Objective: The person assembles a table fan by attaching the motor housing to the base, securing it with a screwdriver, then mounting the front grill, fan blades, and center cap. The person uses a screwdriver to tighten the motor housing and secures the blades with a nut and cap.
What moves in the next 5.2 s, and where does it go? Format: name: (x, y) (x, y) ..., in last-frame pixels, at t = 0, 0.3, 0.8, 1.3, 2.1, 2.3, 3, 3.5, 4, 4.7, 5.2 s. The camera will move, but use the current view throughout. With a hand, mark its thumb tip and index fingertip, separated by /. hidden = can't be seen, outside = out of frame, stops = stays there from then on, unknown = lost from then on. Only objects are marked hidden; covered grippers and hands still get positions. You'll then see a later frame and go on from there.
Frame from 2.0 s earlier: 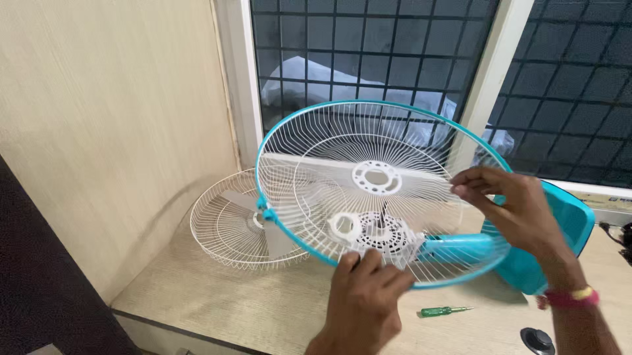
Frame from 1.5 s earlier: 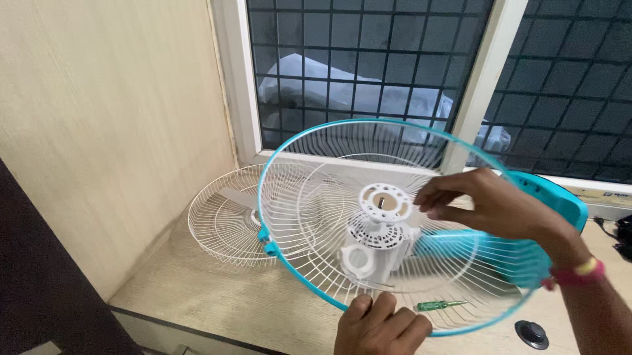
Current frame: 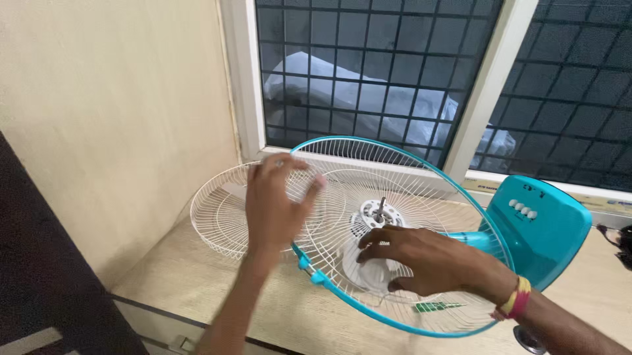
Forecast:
teal-rimmed wire fan grill: (383, 219) (381, 234) (377, 233) (378, 230) (379, 230) (376, 229) (376, 230) (376, 224) (375, 231) (376, 228) (379, 226)
white plastic lock nut: hidden (398, 234) (495, 204) (501, 182) (520, 210) (525, 209) (502, 193) (532, 213) (557, 251) (560, 218) (498, 178)
left hand: (325, 182)/(304, 171) (294, 197)/(288, 184) (288, 199)/(281, 193) (259, 196)/(263, 191) (277, 246)/(276, 245) (274, 242)/(269, 244) (279, 232)/(267, 227) (264, 182)/(275, 184) (232, 238)/(257, 239) (260, 211)/(273, 199) (281, 227)/(276, 220)
right hand: (393, 294)/(360, 261) (417, 256)/(403, 218) (502, 200)/(503, 200) (509, 178)/(489, 186) (535, 205)/(501, 210) (542, 204)/(505, 207) (516, 186)/(484, 190) (551, 207)/(507, 209) (568, 246)/(530, 247) (577, 209)/(537, 211) (511, 172)/(483, 176)

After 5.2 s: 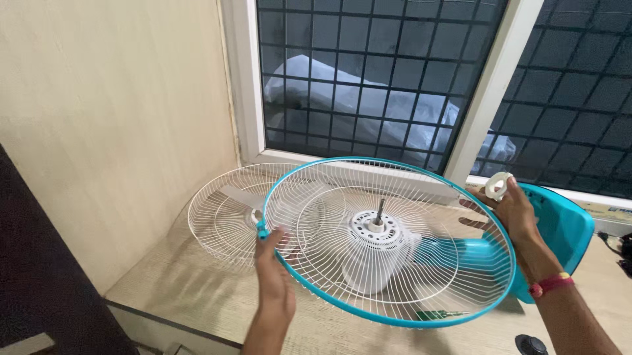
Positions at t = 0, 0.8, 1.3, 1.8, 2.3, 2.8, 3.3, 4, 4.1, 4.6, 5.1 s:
white plastic lock nut: (499, 186) (533, 211) (547, 244) (478, 207) (417, 231) (414, 229) (387, 212) (377, 225) (377, 226) stops
left hand: (280, 229)/(275, 222) (266, 205)/(280, 204) (274, 197)/(287, 195) (273, 194)/(291, 187) (275, 191)/(286, 186) (279, 194)/(286, 191) (302, 188)/(271, 157) (364, 259)/(349, 230) (362, 260)/(350, 230) (365, 260)/(358, 220) (362, 260)/(360, 222)
right hand: (512, 181)/(484, 183) (553, 208)/(508, 208) (564, 239)/(533, 238) (476, 215)/(478, 211) (428, 230)/(430, 212) (420, 228)/(424, 210) (386, 228)/(375, 199) (381, 238)/(374, 217) (380, 239)/(375, 218) (390, 243)/(388, 210) (395, 220)/(391, 207)

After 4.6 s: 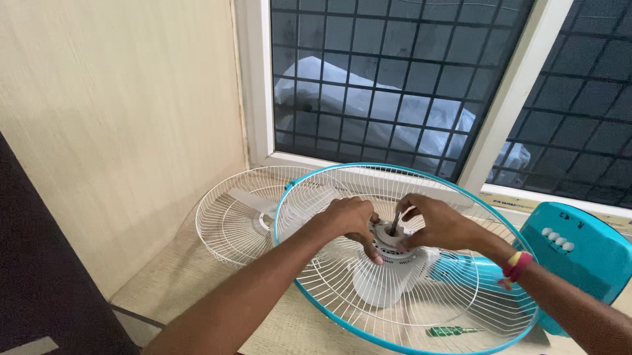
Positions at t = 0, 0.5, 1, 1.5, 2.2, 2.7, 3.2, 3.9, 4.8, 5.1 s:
left hand: (374, 268)/(368, 225) (372, 268)/(370, 227) (381, 237)/(373, 230) (373, 238)/(373, 228) (378, 247)/(360, 236) (383, 241)/(367, 232) (365, 230)/(377, 224) (368, 229)/(375, 226) (377, 254)/(373, 225) (366, 235)/(373, 230)
right hand: (402, 250)/(400, 215) (407, 227)/(402, 213) (414, 224)/(405, 212) (413, 236)/(398, 216) (414, 224)/(406, 211) (412, 238)/(398, 214) (412, 243)/(399, 220) (413, 247)/(407, 245) (429, 238)/(402, 222) (425, 241)/(399, 221)

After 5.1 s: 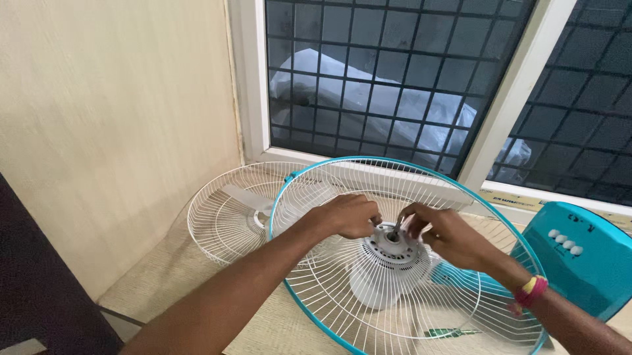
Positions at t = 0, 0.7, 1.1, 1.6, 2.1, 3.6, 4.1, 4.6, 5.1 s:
left hand: (366, 232)/(373, 227) (373, 239)/(374, 222) (378, 246)/(375, 222) (375, 258)/(371, 223) (374, 232)/(373, 224) (381, 255)/(362, 231) (380, 247)/(370, 228) (385, 250)/(368, 232) (385, 231)/(367, 224)
right hand: (427, 239)/(400, 219) (431, 242)/(401, 220) (424, 243)/(398, 217) (427, 246)/(410, 239) (418, 248)/(396, 224) (403, 263)/(405, 226) (403, 264)/(403, 245) (408, 246)/(392, 228) (405, 244)/(405, 232)

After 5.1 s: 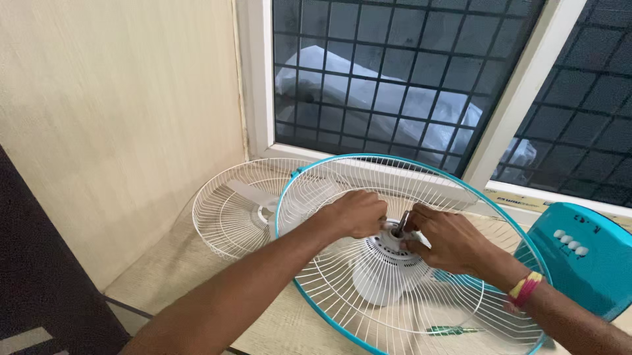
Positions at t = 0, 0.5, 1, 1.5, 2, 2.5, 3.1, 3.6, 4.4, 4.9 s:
left hand: (389, 232)/(370, 225) (379, 254)/(366, 230) (378, 236)/(376, 225) (380, 224)/(376, 223) (366, 247)/(364, 229) (370, 270)/(374, 227) (376, 262)/(373, 227) (375, 229)/(385, 220) (374, 228)/(374, 224) (378, 236)/(373, 233)
right hand: (408, 245)/(408, 233) (400, 251)/(387, 216) (399, 255)/(403, 237) (382, 253)/(399, 236) (388, 257)/(384, 223) (393, 255)/(392, 233) (381, 233)/(401, 236) (394, 258)/(393, 230) (401, 260)/(397, 240) (387, 254)/(414, 248)

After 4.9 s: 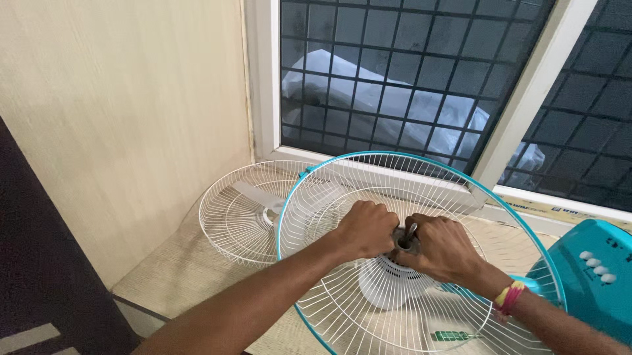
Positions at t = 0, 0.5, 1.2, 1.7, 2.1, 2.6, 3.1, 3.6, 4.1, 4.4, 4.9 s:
teal-rimmed wire fan grill: (407, 252) (409, 250) (407, 250) (408, 253) (406, 252) (410, 252) (411, 253) (406, 250) (405, 247) (408, 245) (406, 238)
left hand: (385, 238)/(379, 234) (401, 239)/(384, 233) (386, 249)/(389, 233) (394, 229)/(391, 228) (395, 234)/(388, 230) (402, 262)/(380, 235) (401, 261)/(406, 225) (382, 265)/(406, 231) (380, 265)/(399, 232) (388, 253)/(403, 230) (388, 252)/(392, 232)
right hand: (393, 256)/(421, 250) (396, 257)/(421, 253) (416, 266)/(412, 238) (401, 265)/(421, 253) (393, 263)/(416, 252) (413, 292)/(425, 254) (413, 311)/(425, 255) (415, 280)/(420, 248) (416, 280)/(417, 251) (413, 283)/(418, 248) (411, 274)/(421, 242)

